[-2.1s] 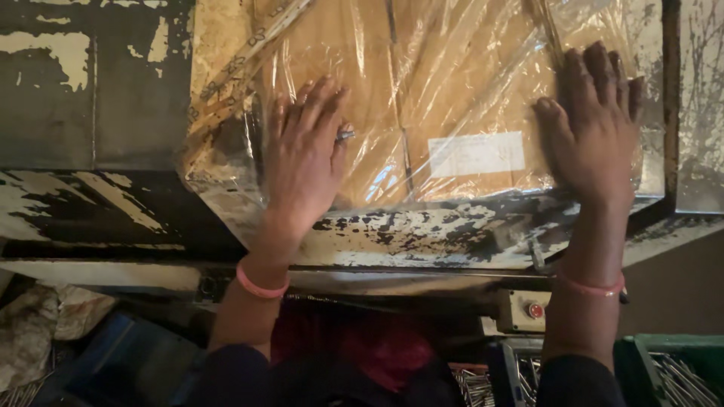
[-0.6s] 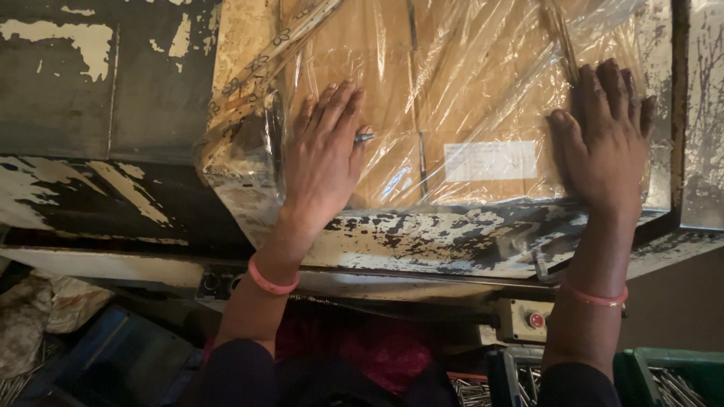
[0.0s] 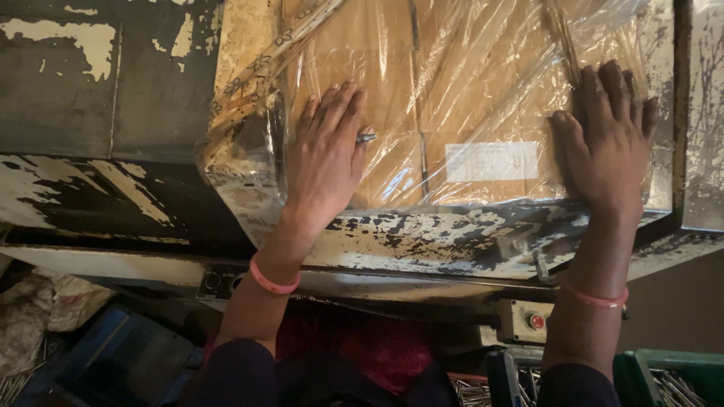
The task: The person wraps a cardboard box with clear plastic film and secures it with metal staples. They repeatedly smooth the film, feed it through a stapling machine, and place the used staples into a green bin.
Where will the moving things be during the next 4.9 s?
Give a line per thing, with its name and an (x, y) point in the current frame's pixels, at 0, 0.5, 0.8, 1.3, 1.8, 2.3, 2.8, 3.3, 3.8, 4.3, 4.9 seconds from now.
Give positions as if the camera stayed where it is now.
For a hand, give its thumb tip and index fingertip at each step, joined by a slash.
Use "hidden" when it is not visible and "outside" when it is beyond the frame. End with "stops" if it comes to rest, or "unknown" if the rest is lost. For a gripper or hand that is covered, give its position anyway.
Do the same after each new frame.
slim steel pin: (365, 138) (363, 138) (362, 140) (361, 139) (355, 140) (347, 141) (338, 143) (335, 144) (321, 149) (287, 162) (424, 229)
left hand: (362, 136)/(355, 91) (361, 140)/(352, 92) (360, 144)/(351, 94) (356, 143)/(348, 93) (352, 144)/(344, 93) (344, 143)/(334, 95) (335, 148)/(325, 99) (333, 146)/(321, 99) (320, 151)/(308, 103) (291, 164)/(275, 117) (373, 237)/(381, 197)
right hand: (559, 112)/(592, 65) (561, 110)/(592, 64) (559, 112)/(591, 66) (559, 110)/(592, 65) (555, 113)/(588, 65) (542, 115)/(575, 69) (530, 117)/(564, 71) (526, 116)/(560, 69) (511, 121)/(547, 74) (491, 144)/(527, 92) (527, 240)/(566, 192)

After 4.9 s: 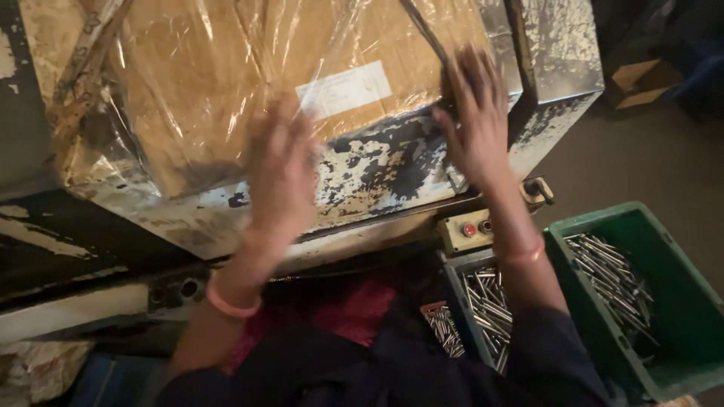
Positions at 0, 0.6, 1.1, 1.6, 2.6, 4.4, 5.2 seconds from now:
sliding machine door covered with plastic-wrapped cardboard: (302, 90) (302, 90) (292, 68) (34, 95) outside outside outside
slim steel pin: (358, 131) (510, 151) (570, 164) (440, 170) hidden hidden hidden
left hand: (321, 145)/(315, 108) (472, 157)/(473, 152) (530, 132)/(511, 177) (336, 161)/(340, 196) (215, 196)/(227, 217) (131, 292)/(131, 302) (134, 293)/(127, 317)
right hand: (434, 110)/(449, 63) (501, 163)/(494, 157) (589, 157)/(562, 158) (452, 167)/(438, 165) outside unknown

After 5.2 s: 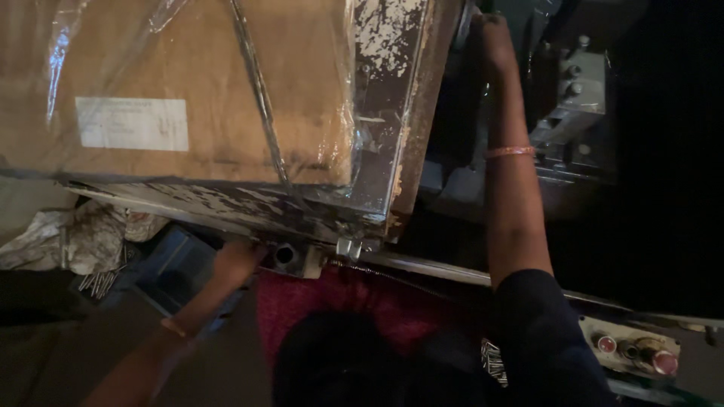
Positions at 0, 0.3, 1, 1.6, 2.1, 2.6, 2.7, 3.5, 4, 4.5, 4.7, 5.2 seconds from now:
sliding machine door covered with plastic-wrapped cardboard: (83, 102) (83, 102) (35, 158) (346, 232) (509, 324) (504, 294) (505, 294) (556, 190) stops
slim steel pin: hidden hidden hidden hidden hidden hidden hidden (498, 351) (476, 352) (461, 163) (463, 161) (465, 168)
left hand: (270, 242)/(258, 257) (267, 244)/(253, 252) (362, 289)/(348, 257) (389, 327)/(336, 288) outside/(546, 345) outside/(704, 375) outside/(703, 388) (501, 367)/(509, 371) (482, 356)/(499, 354) (437, 168)/(468, 130) (437, 172)/(466, 126) (438, 171)/(470, 122)
right hand: outside/(460, 14) outside (534, 73)/(475, 117) (674, 368)/(668, 361) outside outside outside outside outside outside outside outside

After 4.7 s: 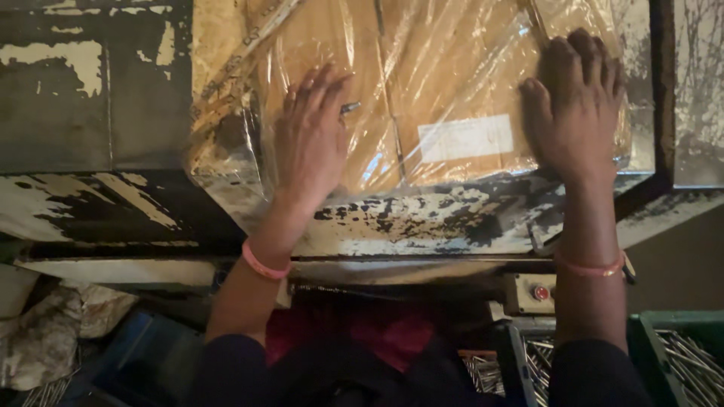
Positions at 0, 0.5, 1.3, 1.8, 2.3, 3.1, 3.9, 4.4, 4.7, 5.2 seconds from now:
left hand: (334, 121)/(341, 80) (334, 118)/(342, 76) (338, 117)/(342, 78) (338, 121)/(342, 79) (337, 112)/(344, 74) (354, 117)/(350, 73) (357, 112)/(350, 69) (353, 108)/(345, 68) stops

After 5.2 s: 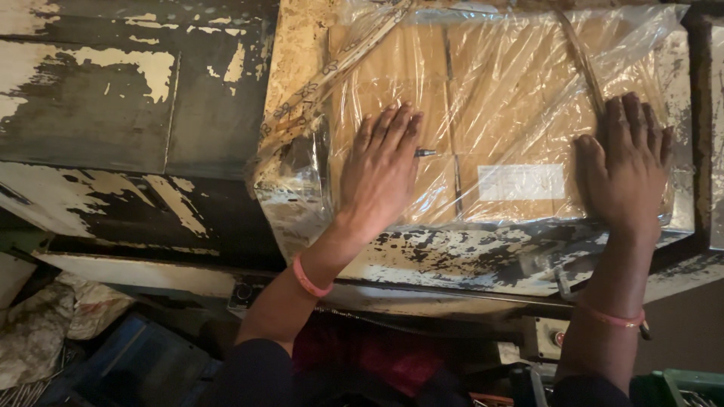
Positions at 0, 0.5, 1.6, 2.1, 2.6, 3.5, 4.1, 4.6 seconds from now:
sliding machine door covered with plastic-wrapped cardboard: (483, 168) (483, 168) (483, 168) (483, 168) (483, 168) (448, 208) (170, 155) (145, 147)
slim steel pin: (424, 153) (417, 156) (396, 163) (411, 200) (513, 265) (709, 391) (468, 267) (429, 137)
left hand: (412, 155)/(412, 113) (406, 159)/(406, 119) (393, 167)/(396, 128) (411, 203)/(420, 163) (604, 344)/(631, 316) (636, 324)/(611, 337) (367, 266)/(365, 277) (352, 269)/(353, 268)
right hand: (587, 137)/(618, 97) (578, 141)/(609, 102) (568, 154)/(601, 113) (581, 196)/(615, 152) (566, 336)/(572, 313) outside/(702, 388) (478, 260)/(464, 258) (421, 113)/(420, 111)

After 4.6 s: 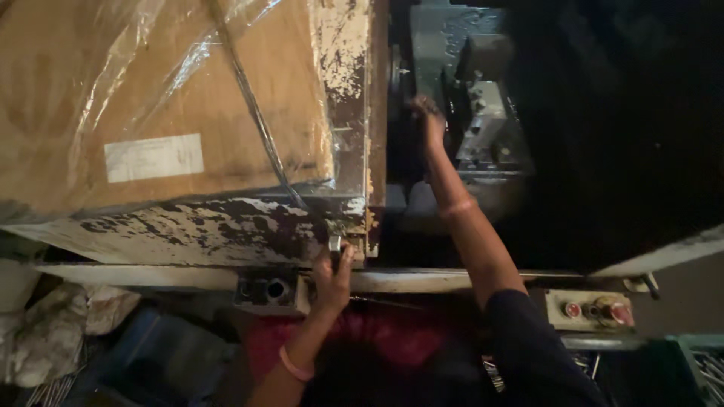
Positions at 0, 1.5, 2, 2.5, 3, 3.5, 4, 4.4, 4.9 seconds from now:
sliding machine door covered with plastic-wrapped cardboard: (111, 147) (109, 151) (109, 151) (109, 151) (109, 151) (109, 151) (127, 168) (167, 177) (394, 233)
slim steel pin: (404, 71) hidden hidden hidden hidden hidden (438, 186) (467, 214) hidden
slim steel pin: (419, 105) hidden hidden hidden hidden (410, 74) (410, 74) (410, 74) hidden
left hand: (349, 251)/(350, 250) (338, 288)/(332, 268) (254, 289)/(250, 289) (247, 272)/(261, 291) (260, 283)/(250, 288) (296, 278)/(288, 259) (355, 276)/(329, 250) (385, 277)/(354, 256) (496, 324)/(461, 279)

